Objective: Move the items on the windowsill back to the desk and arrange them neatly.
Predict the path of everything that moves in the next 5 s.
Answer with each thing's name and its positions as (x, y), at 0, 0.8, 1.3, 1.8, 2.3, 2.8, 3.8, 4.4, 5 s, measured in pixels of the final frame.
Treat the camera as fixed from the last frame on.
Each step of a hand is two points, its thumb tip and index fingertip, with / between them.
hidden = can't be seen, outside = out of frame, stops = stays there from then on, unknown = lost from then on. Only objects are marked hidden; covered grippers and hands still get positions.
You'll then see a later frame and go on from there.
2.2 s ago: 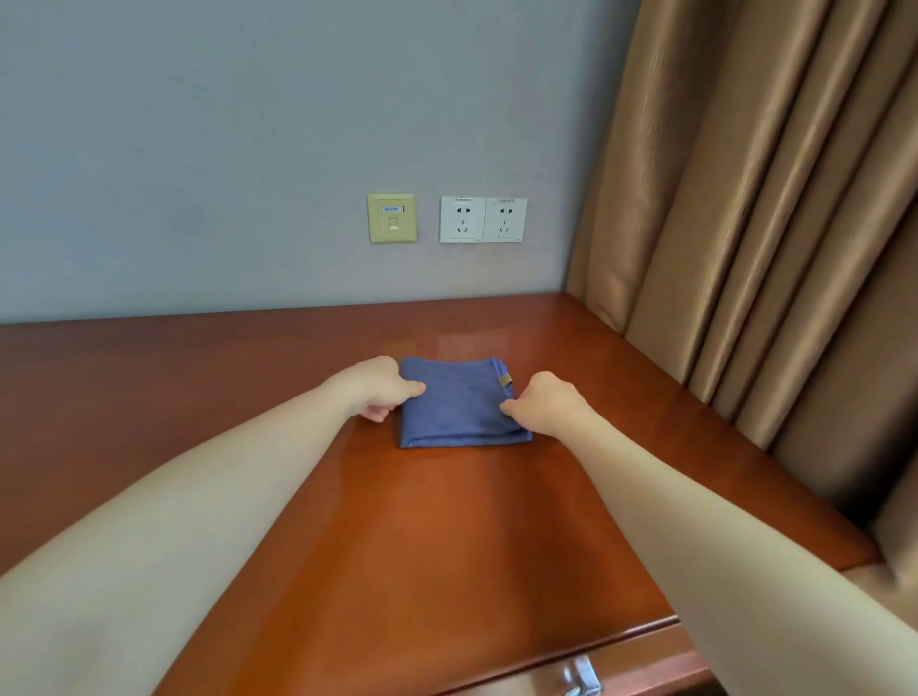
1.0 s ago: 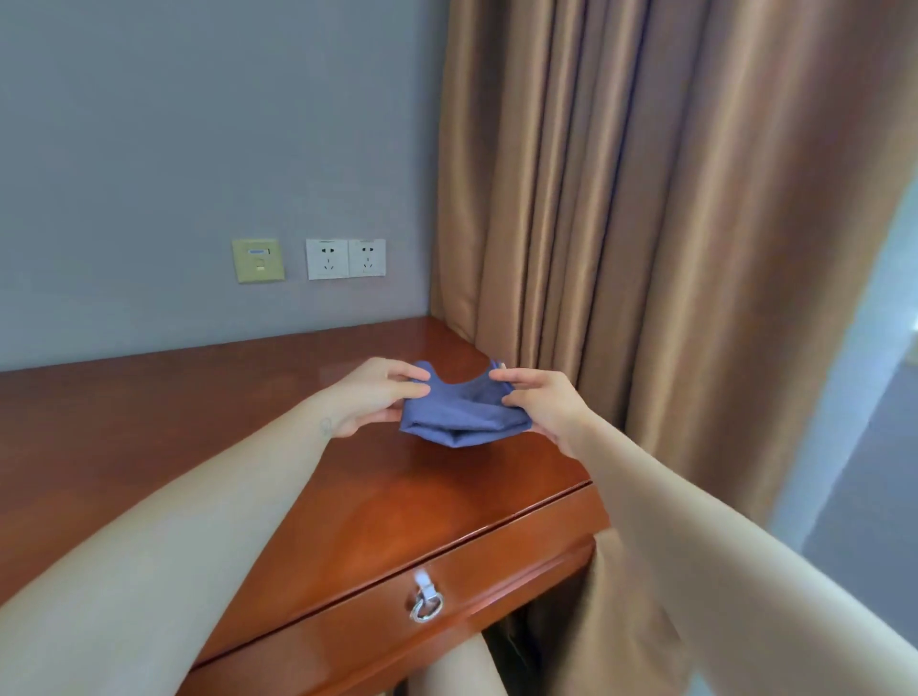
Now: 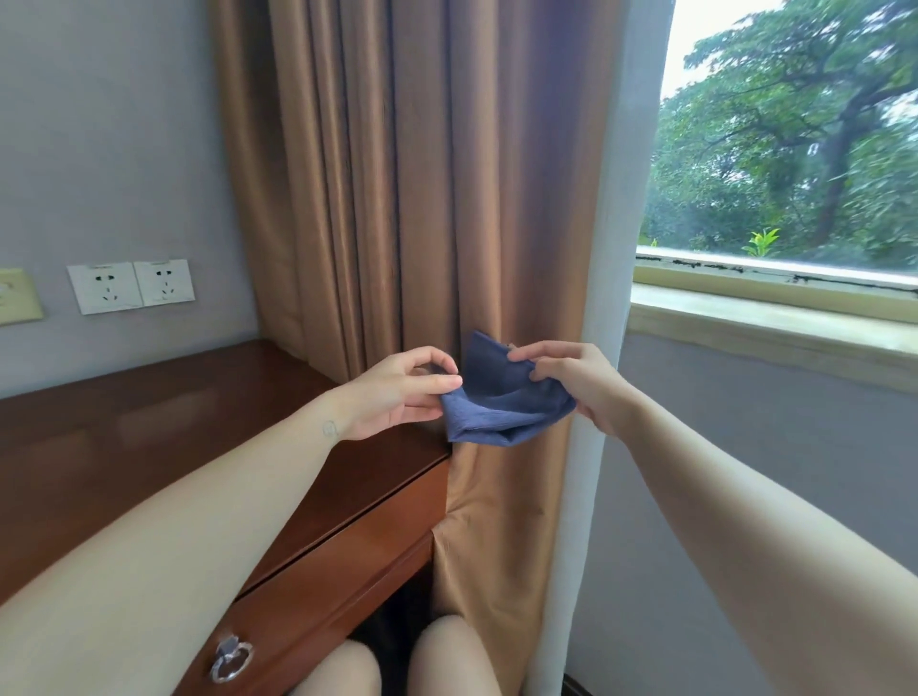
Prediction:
folded blue rag: (502, 397) (765, 335) (814, 294) (820, 298) (793, 302) (793, 302) (793, 302) (793, 302) hidden
clear water bottle with white cap: hidden outside outside outside outside outside (839, 261) (549, 279) (331, 331)
left hand: (461, 383)/(455, 375) (694, 305)/(697, 298) (733, 291)/(769, 278) (749, 296)/(760, 304) outside outside (827, 287)/(789, 276) (541, 305)/(521, 291) (320, 358)/(306, 342)
right hand: (536, 378)/(509, 363) (814, 337)/(798, 306) (871, 306)/(849, 282) (875, 315)/(856, 319) outside outside (842, 277)/(852, 283) (553, 297)/(560, 297) (338, 349)/(345, 341)

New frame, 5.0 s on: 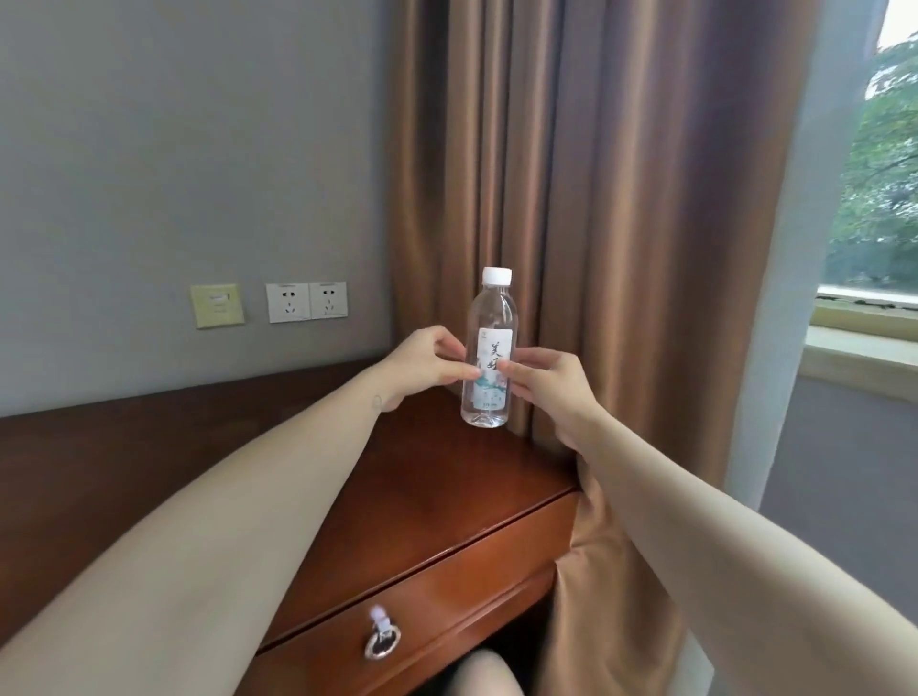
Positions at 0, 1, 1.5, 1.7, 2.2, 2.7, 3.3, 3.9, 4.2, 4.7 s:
clear water bottle with white cap: (491, 349) (256, 411) (253, 397) (259, 386) (260, 355) (267, 338) stops
left hand: (480, 372)/(467, 357) (248, 442)/(232, 427) (262, 441)/(243, 409) (266, 427)/(251, 400) (264, 389)/(253, 367) (269, 368)/(259, 350) (268, 361)/(252, 344) (269, 361)/(247, 345) (256, 359)/(234, 347) (212, 391)/(215, 375)
right hand: (496, 365)/(500, 359) (268, 429)/(269, 410) (263, 422)/(267, 394) (267, 413)/(274, 390) (267, 378)/(272, 360) (270, 359)/(276, 348) (271, 359)/(274, 343) (270, 362)/(280, 344) (282, 363)/(285, 347) (250, 394)/(243, 377)

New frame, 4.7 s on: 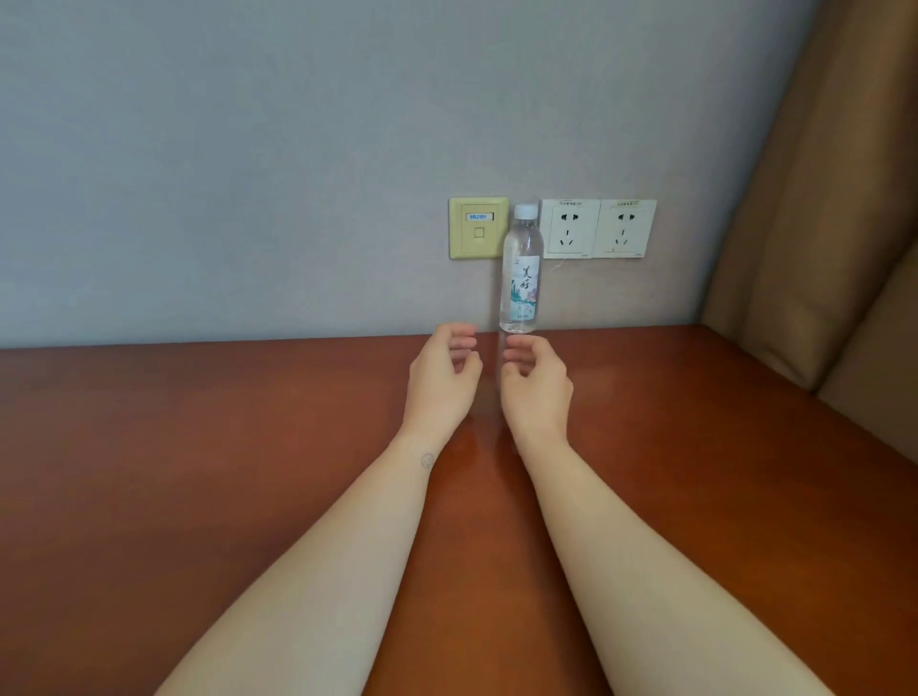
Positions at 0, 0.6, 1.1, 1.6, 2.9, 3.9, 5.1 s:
left hand: (466, 356)/(471, 333) (494, 477)/(511, 445) (769, 496)/(812, 458) outside unknown
right hand: (514, 369)/(507, 341) (629, 526)/(604, 485) outside unknown

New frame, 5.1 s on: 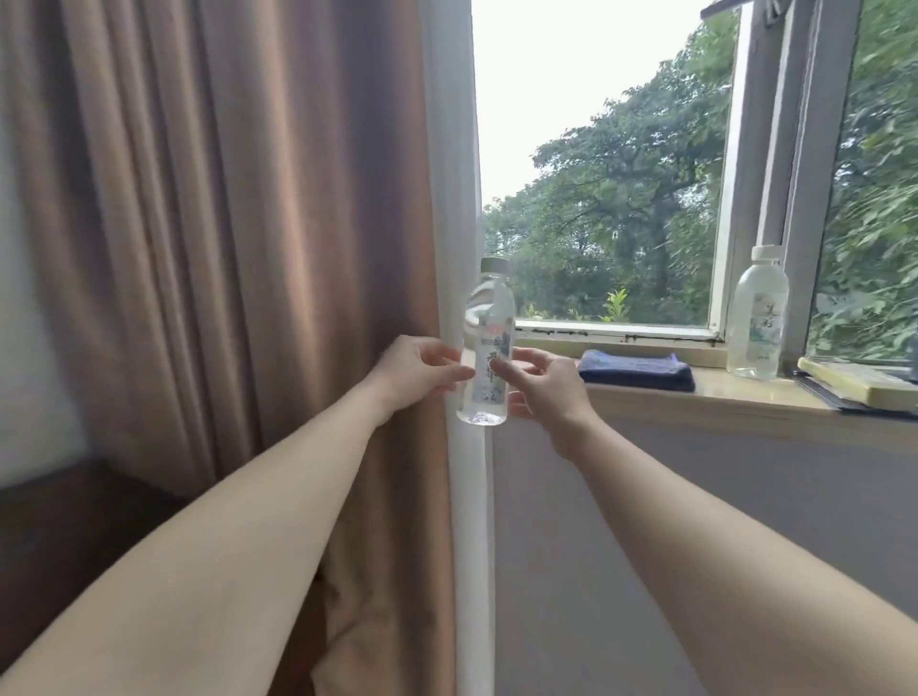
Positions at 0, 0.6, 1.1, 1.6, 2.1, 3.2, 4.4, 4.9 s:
clear water bottle with white cap: (488, 343) (307, 384) (72, 467) outside outside outside outside outside
left hand: (474, 373)/(466, 366) (293, 420)/(285, 402) (48, 515)/(49, 490) outside outside outside outside outside
right hand: (484, 360)/(497, 358) (304, 407)/(313, 397) (77, 500)/(95, 470) outside outside outside outside outside

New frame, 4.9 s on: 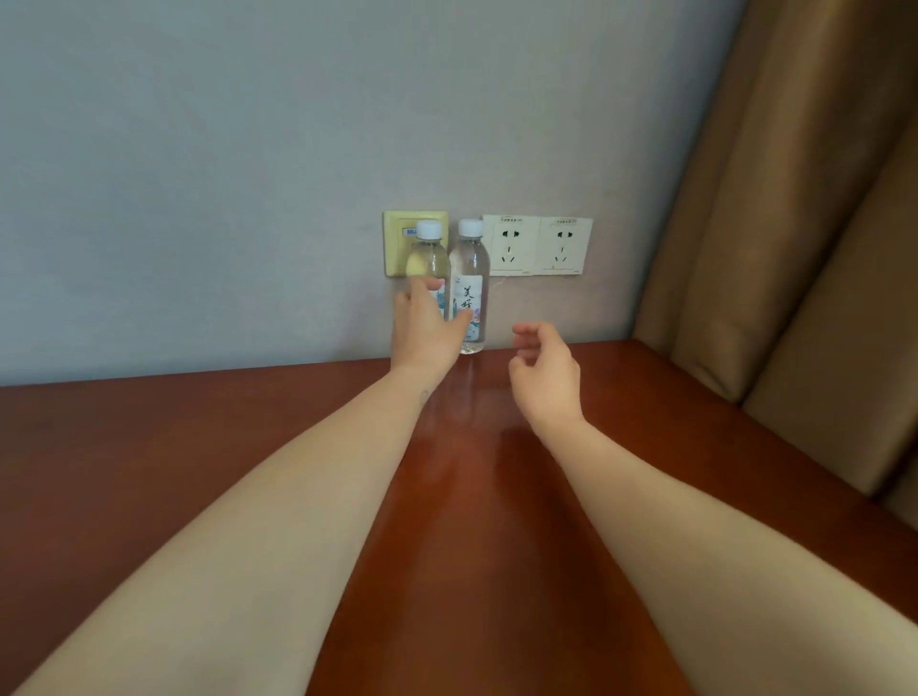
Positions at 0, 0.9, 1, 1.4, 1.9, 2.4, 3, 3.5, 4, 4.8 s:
left hand: (469, 308)/(439, 287) outside/(916, 354) outside outside unknown
right hand: (526, 362)/(513, 332) outside outside outside unknown

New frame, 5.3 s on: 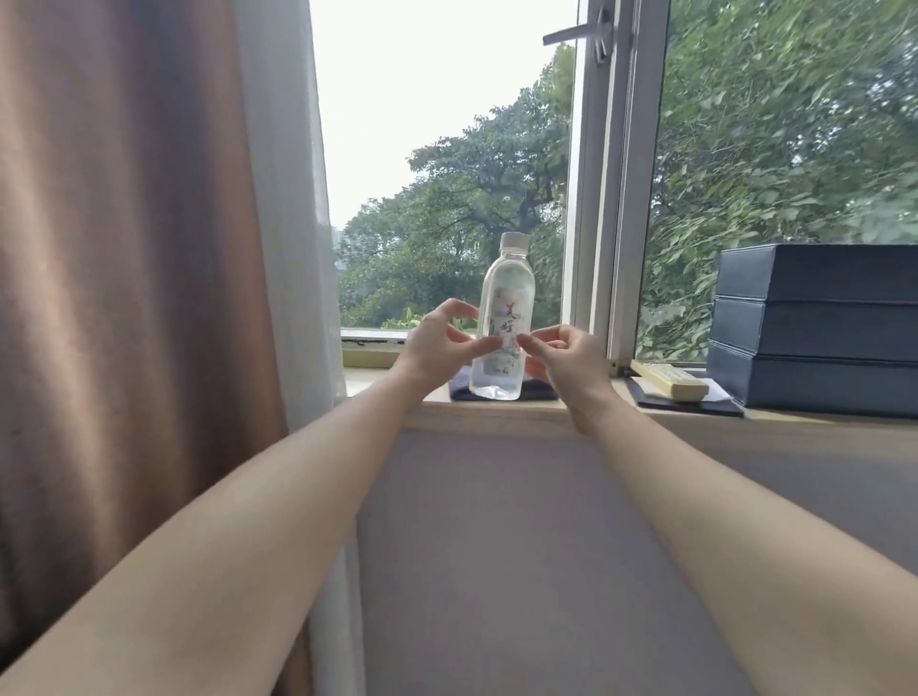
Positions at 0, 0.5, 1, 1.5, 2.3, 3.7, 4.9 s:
clear water bottle with white cap: (503, 317) (332, 331) (113, 357) outside hidden outside outside
left hand: (501, 338)/(479, 315) (328, 357)/(306, 333) (107, 396)/(77, 361) outside unknown
right hand: (514, 335)/(528, 343) (345, 355)/(362, 359) (132, 387)/(161, 392) outside unknown

